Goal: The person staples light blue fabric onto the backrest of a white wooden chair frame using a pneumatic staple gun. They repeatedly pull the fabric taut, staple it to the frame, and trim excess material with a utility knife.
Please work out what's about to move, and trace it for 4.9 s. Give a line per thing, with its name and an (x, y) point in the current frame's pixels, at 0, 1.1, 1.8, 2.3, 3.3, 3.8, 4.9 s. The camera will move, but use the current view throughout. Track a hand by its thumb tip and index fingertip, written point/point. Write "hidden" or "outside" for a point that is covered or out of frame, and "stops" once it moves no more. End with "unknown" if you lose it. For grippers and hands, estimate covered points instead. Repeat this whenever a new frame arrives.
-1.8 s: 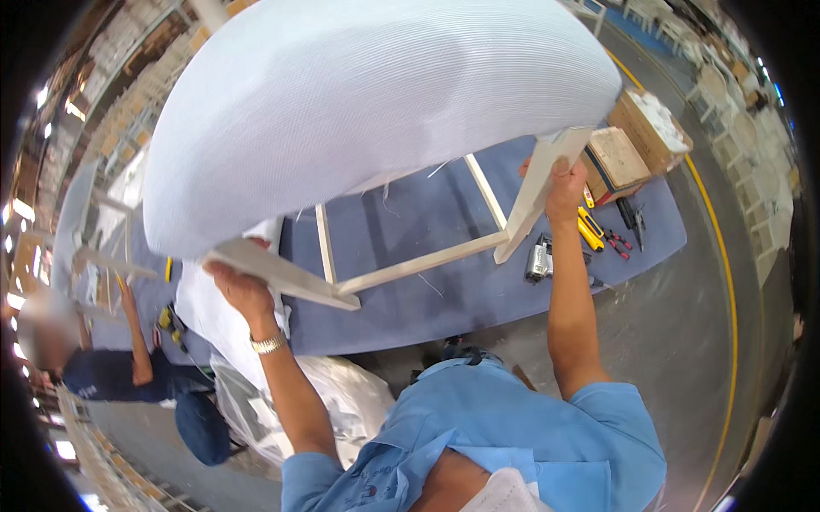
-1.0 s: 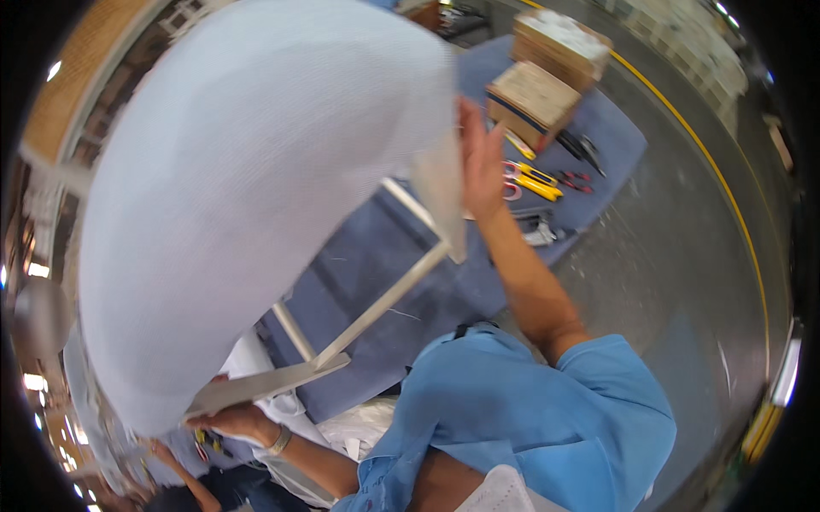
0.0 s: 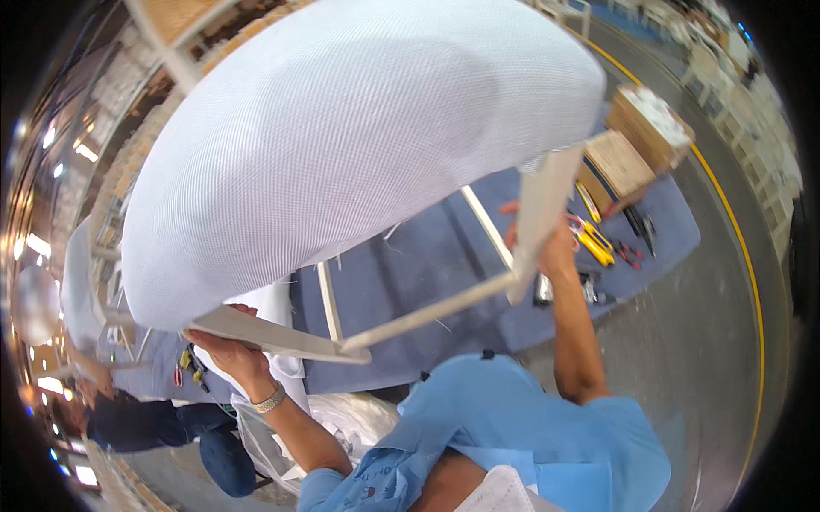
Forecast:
white wooden chair with light blue upholstery: (359, 179) (248, 63) (315, 129) (314, 127) (311, 183) (359, 242) (335, 183)
left hand: (179, 330)/(205, 293) (137, 199)/(155, 207) (132, 243)/(121, 213) (122, 240)/(117, 226) (144, 297)/(156, 289) (256, 311)/(248, 304) (499, 420)/(490, 422)
right hand: (556, 195)/(513, 196) outside (597, 164)/(589, 137) (597, 229)/(603, 223) (589, 274)/(594, 201) (546, 249)/(593, 223) (548, 263)/(555, 238)

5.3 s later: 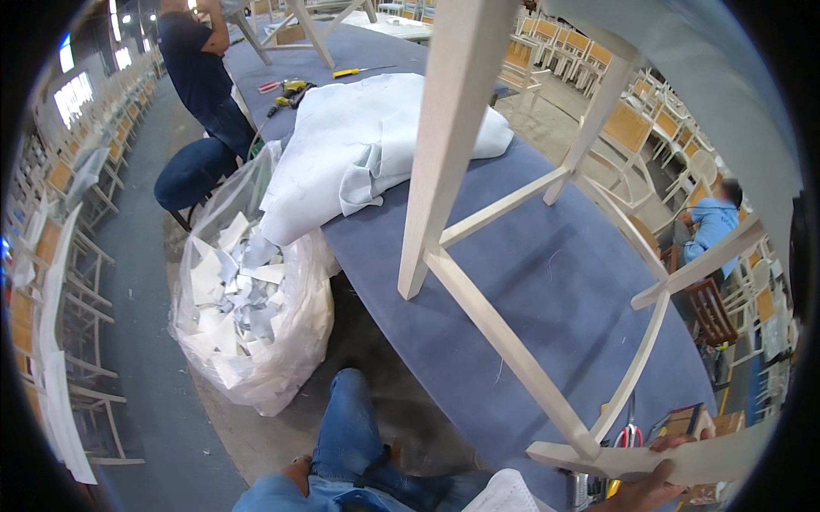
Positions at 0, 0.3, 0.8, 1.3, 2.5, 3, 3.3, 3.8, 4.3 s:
white wooden chair with light blue upholstery: (628, 179) (611, 203) (656, 301) (673, 281) (696, 159) hidden hidden hidden (795, 233)
yellow and blue screwdriver: (636, 472) (636, 472) (636, 472) hidden (633, 459) (656, 470) hidden hidden hidden
left hand: (333, 457)/(327, 448) (322, 436)/(319, 426) (322, 404)/(322, 397) (420, 138)/(417, 94) (444, 151)/(422, 109) unknown
right hand: (686, 453)/(701, 437) (681, 430)/(708, 413) (673, 422)/(696, 412) (661, 438)/(705, 409) (630, 463)/(635, 466) (648, 474)/(647, 475) unknown

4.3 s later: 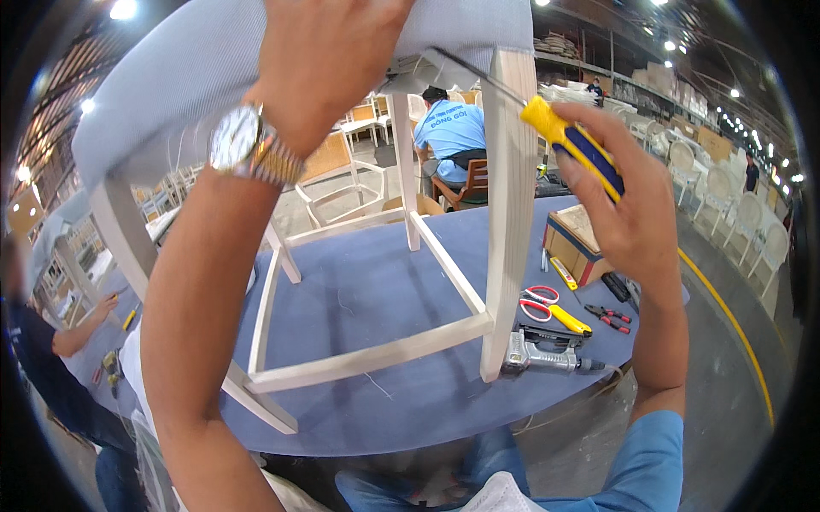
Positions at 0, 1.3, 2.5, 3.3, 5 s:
white wooden chair with light blue upholstery: (333, 109) (314, 90) (313, 121) (295, 114) hidden
yellow and blue screwdriver: (551, 131) (481, 61) (500, 16) (500, 13) (521, 453)
left hand: (366, 9)/outside outside outside (383, 15)/outside unknown
right hand: (570, 165)/(563, 112) (495, 82)/(491, 49) (549, 37)/(500, 18) (533, 23)/outside (540, 461)/(520, 441)

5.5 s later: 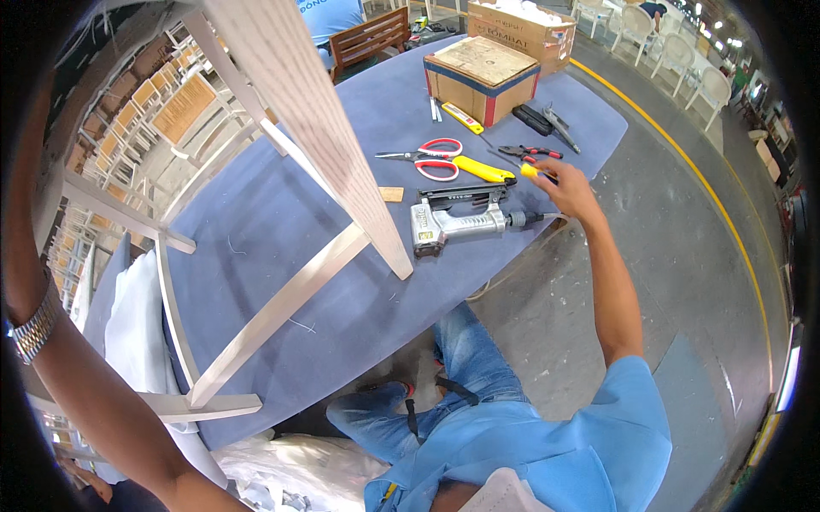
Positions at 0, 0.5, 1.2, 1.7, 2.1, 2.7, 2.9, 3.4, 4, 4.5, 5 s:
yellow and blue screwdriver: (530, 172) (514, 160) stops
silver and black pneumatic staple gun: (464, 219) (464, 219) (464, 193) (491, 224) (543, 167) outside outside outside outside (344, 27) (294, 8)
right hand: (533, 178)/(536, 165) (485, 232)/(467, 231) (449, 231)/(465, 203) (463, 249)/(468, 224) (440, 190)/(458, 115) (184, 39)/outside (179, 34)/outside (182, 38)/outside (182, 68)/(152, 4) (177, 91)/(170, 14) (148, 82)/(138, 19)

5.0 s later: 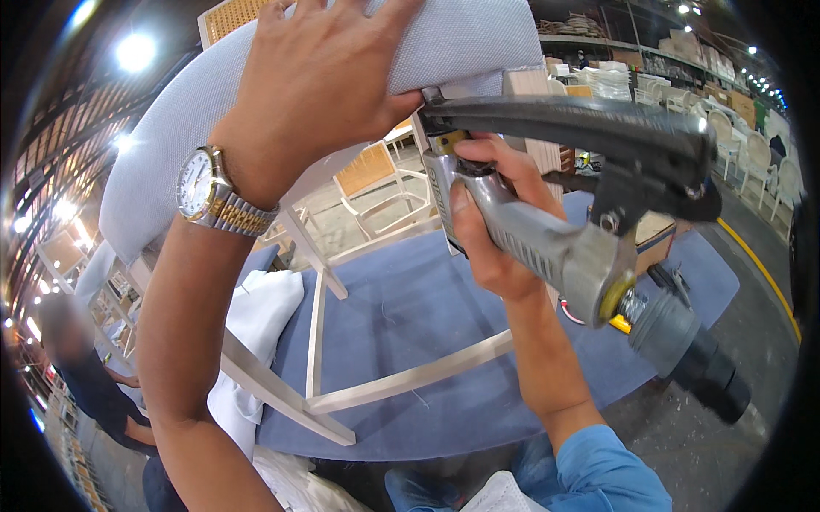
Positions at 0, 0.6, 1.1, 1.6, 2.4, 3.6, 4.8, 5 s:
white wooden chair with light blue upholstery: (327, 134) (323, 144) (323, 151) (313, 152) (306, 155) (300, 155) (294, 160) (291, 159)
silver and black pneumatic staple gun: (570, 211) (551, 190) (562, 207) (572, 241) (525, 219) (566, 249) (479, 223) (476, 223)
left hand: (414, 87)/outside (365, 66)/outside (407, 180)/(463, 60) (395, 22)/outside (362, 91)/outside (305, 19)/outside (314, 98)/outside (300, 99)/outside
right hand: (466, 190)/(472, 145) (444, 189)/(437, 148) (459, 196)/(462, 153) (476, 220)/(486, 173) (418, 198)/(421, 154) (459, 235)/(467, 189) (373, 213)/(372, 171) (366, 222)/(366, 187)

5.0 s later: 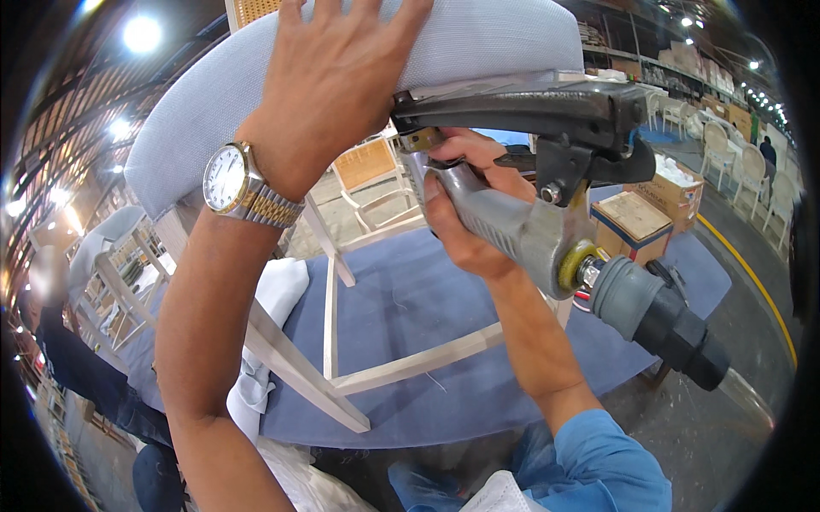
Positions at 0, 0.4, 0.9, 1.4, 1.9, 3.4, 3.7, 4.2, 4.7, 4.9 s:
white wooden chair with light blue upholstery: (359, 122) (373, 122) (363, 125) (358, 126) (361, 119) (397, 109) (394, 110) (431, 102) (429, 94) (424, 95)
silver and black pneumatic staple gun: (532, 192) (581, 212) (572, 222) (527, 197) (527, 213) (648, 139) (645, 142) (655, 203) (651, 179) (626, 167)
left hand: (372, 68)/outside (403, 159)/(443, 47) (413, 87)/outside (367, 77)/outside (373, 96)/outside (597, 50)/outside (600, 57)/outside (589, 9)/outside (514, 70)/outside (494, 71)/outside
right hand: (429, 187)/(436, 153) (491, 204)/(501, 166) (468, 204)/(483, 165) (422, 190)/(432, 152) (440, 199)/(445, 160) (568, 145)/(573, 107) (566, 144)/(577, 110) (584, 196)/(591, 155) (571, 168)/(581, 129) (552, 165)/(558, 125)

